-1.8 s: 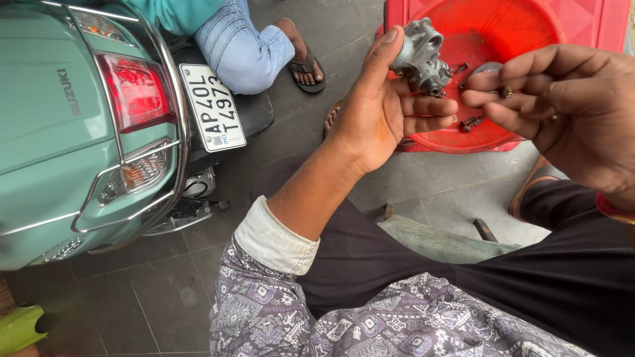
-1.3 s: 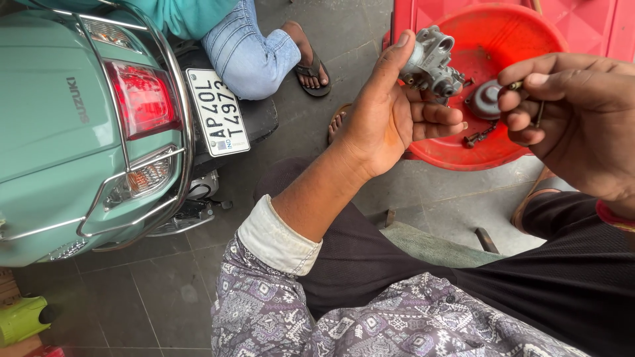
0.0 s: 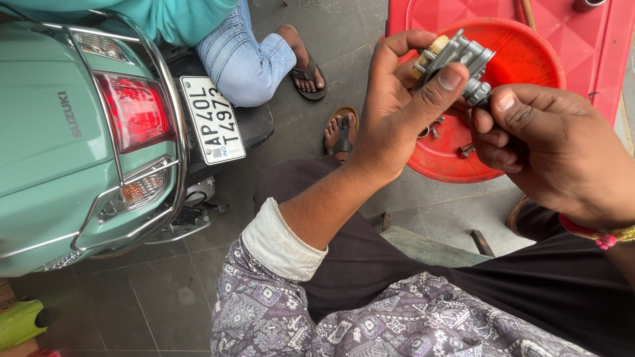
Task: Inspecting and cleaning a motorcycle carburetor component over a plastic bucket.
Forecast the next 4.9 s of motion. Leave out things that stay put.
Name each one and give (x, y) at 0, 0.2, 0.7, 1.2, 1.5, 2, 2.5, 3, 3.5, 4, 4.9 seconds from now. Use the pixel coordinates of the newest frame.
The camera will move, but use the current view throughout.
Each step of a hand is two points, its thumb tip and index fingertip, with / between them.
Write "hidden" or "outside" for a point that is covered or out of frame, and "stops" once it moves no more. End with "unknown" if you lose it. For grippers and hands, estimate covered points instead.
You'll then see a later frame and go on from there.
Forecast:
grey metal carburetor body: (454, 65) (458, 65) (456, 62) (458, 61) (459, 60) (460, 63) (466, 72) (473, 82) (472, 91) (423, 38) (475, 91)
small black rubber cap: hidden hidden (487, 99) (490, 107) (486, 110) (488, 121) (499, 112) (506, 112) (484, 90) (459, 65) (489, 129)
brass adjusting screw: hidden hidden hidden hidden hidden hidden hidden hidden hidden (505, 121) (511, 95)
left hand: (449, 81)/(431, 47) (455, 90)/(432, 49) (427, 63)/(433, 40) (414, 56)/(442, 46) (416, 59)/(436, 41) (412, 51)/(458, 59) (451, 100)/(440, 46) (471, 139)/(452, 53) (477, 148)/(450, 69) (403, 51)/(394, 29) (438, 67)/(471, 59)
right hand: (501, 95)/(487, 128) (504, 94)/(489, 118) (485, 99)/(489, 109) (497, 117)/(483, 106) (497, 124)/(480, 102) (501, 134)/(486, 115) (503, 128)/(499, 115) (514, 119)/(500, 117) (508, 124)/(498, 129) (526, 116)/(493, 95) (530, 101)/(526, 87)

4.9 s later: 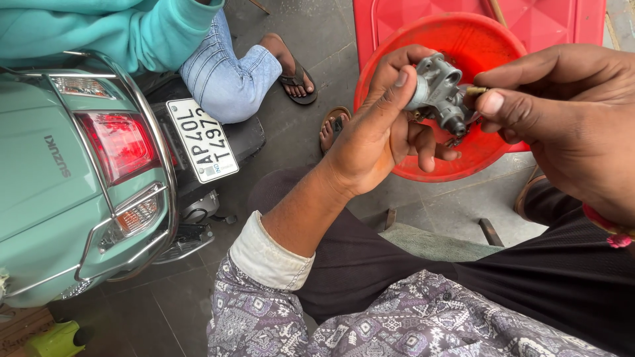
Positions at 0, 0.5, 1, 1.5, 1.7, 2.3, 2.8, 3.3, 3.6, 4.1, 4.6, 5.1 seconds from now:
grey metal carburetor body: (440, 91) (454, 97) (459, 102) (457, 100) (447, 90) (382, 70) (381, 73) (380, 76) (386, 76) (396, 72) (397, 75) (404, 78)
grey domed float bowl: hidden hidden hidden hidden hidden (444, 109) (444, 109) (444, 109) (444, 109) (444, 109) (464, 68) (436, 78)
black intake elbow pipe: (402, 105) (402, 105) (402, 105) (402, 105) (402, 105) (402, 105) (402, 105) (405, 96) (482, 62) (424, 117) stops
small black rubber cap: (457, 128) (474, 136) (475, 142) (480, 135) (466, 125) (402, 77) (404, 76) (403, 82) (410, 85) (416, 83) (416, 88) (423, 93)
brass adjusting screw: (476, 91) (473, 91) hidden hidden hidden (359, 74) (358, 75) (356, 78) (362, 82) hidden hidden hidden
left hand: (397, 73)/(434, 59) (420, 86)/(447, 66) (426, 88)/(452, 69) (429, 85)/(453, 70) (413, 75)/(434, 60) (328, 53)/(391, 71) (334, 57)/(384, 63) (333, 60)/(370, 52) (340, 65)/(373, 46) (359, 65)/(377, 55) (360, 64)/(375, 41) (369, 65)/(386, 51)
right hand: (495, 97)/(490, 82) (479, 104)/(490, 90) (484, 101)/(483, 79) (484, 91)/(482, 78) (468, 77)/(466, 72) (454, 103)/(447, 92) (440, 111)/(441, 97) (435, 125)/(415, 106) (479, 78)/(476, 74) (461, 94)/(459, 72) (477, 79)/(482, 72) (457, 94)/(465, 65)

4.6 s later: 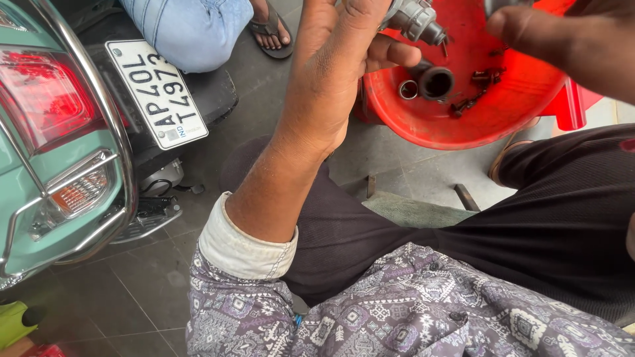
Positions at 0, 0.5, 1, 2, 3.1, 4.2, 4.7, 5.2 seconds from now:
grey metal carburetor body: (413, 16) (420, 22) (419, 21) (416, 25) (418, 34) (425, 35) (410, 19) (419, 27)
grey domed float bowl: (504, 6) (467, 20) hidden hidden hidden hidden hidden hidden
small black rubber cap: (436, 36) (443, 42) (444, 41) (439, 37) (441, 35) (449, 38) (439, 45) (448, 65)
left hand: outside outside outside outside outside/(406, 15) (387, 8)/(407, 24) outside/(399, 8) outside
right hand: (496, 28)/(499, 21) (468, 48)/(483, 10) (504, 29)/(495, 24) (491, 70)/(486, 57) (496, 43)/(482, 47) (483, 56)/(465, 61) (481, 62)/(490, 55) (479, 73)/(469, 56)

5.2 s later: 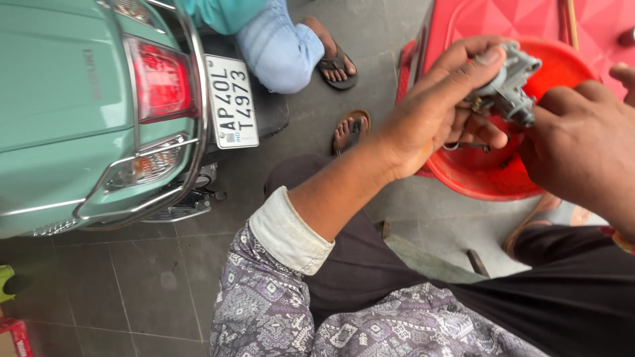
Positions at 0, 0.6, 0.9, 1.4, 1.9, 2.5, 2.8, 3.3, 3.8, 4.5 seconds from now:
grey metal carburetor body: (506, 84) (500, 89) (511, 90) (525, 92) (525, 94) (530, 94) (525, 95) (489, 71) (496, 87) (495, 85)
small black rubber cap: (525, 118) (525, 123) (530, 123) (551, 125) (554, 127) (558, 129) (539, 130) (497, 103) (502, 120) (516, 109)
small dark metal screw: hidden hidden (558, 98) (562, 90) (563, 89) (564, 92) (592, 96) hidden hidden hidden
left hand: (494, 52)/(509, 49) (487, 66)/(507, 58) (495, 70)/(516, 51) (511, 93)/(525, 53) (517, 95)/(536, 55) (512, 83)/(540, 57) (498, 65)/(542, 57) (452, 43)/(491, 83) (468, 67)/(489, 67) (483, 79)/(481, 66)
right hand: (530, 137)/(525, 121) (533, 128)/(537, 113) (563, 109)/(576, 93) (567, 98)/(573, 84) (565, 101)/(576, 88) (571, 102)/(574, 90) (609, 103)/(634, 81) (606, 88)/(592, 94) (566, 116)/(574, 114) (568, 103)/(566, 96)

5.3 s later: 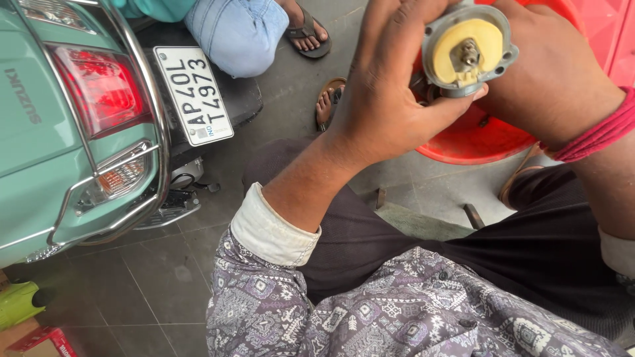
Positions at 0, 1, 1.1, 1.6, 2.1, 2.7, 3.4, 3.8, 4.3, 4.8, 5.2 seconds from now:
grey metal carburetor body: (466, 50) (469, 53) (471, 55) (483, 71) (473, 78) (467, 70) (433, 50) (432, 53) (437, 64) (466, 64) (472, 68)
grey domed float bowl: hidden (596, 53) (595, 52) (531, 65) (506, 69) (479, 38) (437, 25) (433, 28) (432, 41) (480, 48) (491, 53)
small bowl mounting screw: hidden hidden hidden hidden hidden hidden hidden hidden (496, 54) (526, 50) (531, 54)
left hand: (482, 85)/(449, 6) (479, 96)/(465, 8) (479, 100)/(467, 9) (497, 117)/(510, 8) (498, 123)/(506, 9) (474, 104)/(471, 11) (435, 72)/outside (435, 73)/(435, 6) (440, 90)/(436, 19) (494, 94)/(462, 17) (503, 97)/(473, 20)
right hand: (464, 73)/(456, 51) outside/(600, 4) (623, 64)/(609, 12) (515, 102)/(553, 28) (492, 114)/(524, 27) (533, 78)/(544, 28) (548, 27)/(543, 14) (493, 79)/(492, 73) (512, 51)/(519, 49) (545, 48)/(550, 55) (538, 53)/(541, 49)

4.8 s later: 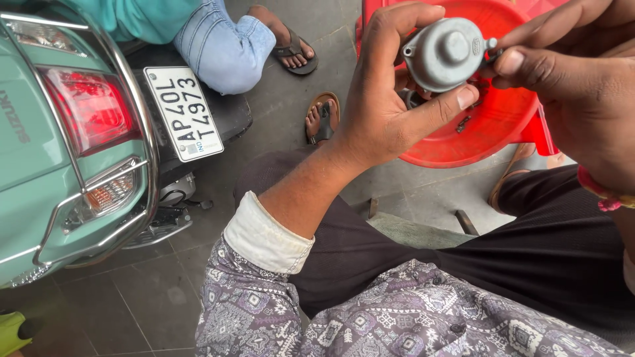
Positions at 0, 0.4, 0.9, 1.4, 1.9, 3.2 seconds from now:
grey metal carburetor body: (440, 69) (446, 73) (439, 76) (427, 72) (414, 67) (431, 80)
grey domed float bowl: (449, 53) (457, 56) (449, 66) (443, 58) (436, 49) (457, 72)
left hand: (469, 96)/(432, 27) (477, 99)/(442, 29) (465, 97)/(434, 38) (413, 65)/(416, 67) (459, 94)/(412, 26) (473, 118)/(444, 49)
right hand: (510, 52)/(515, 58) (503, 56)/(506, 53) (479, 65)/(453, 67) (482, 101)/(463, 94) (471, 97)/(468, 99) (560, 34)/(555, 25)

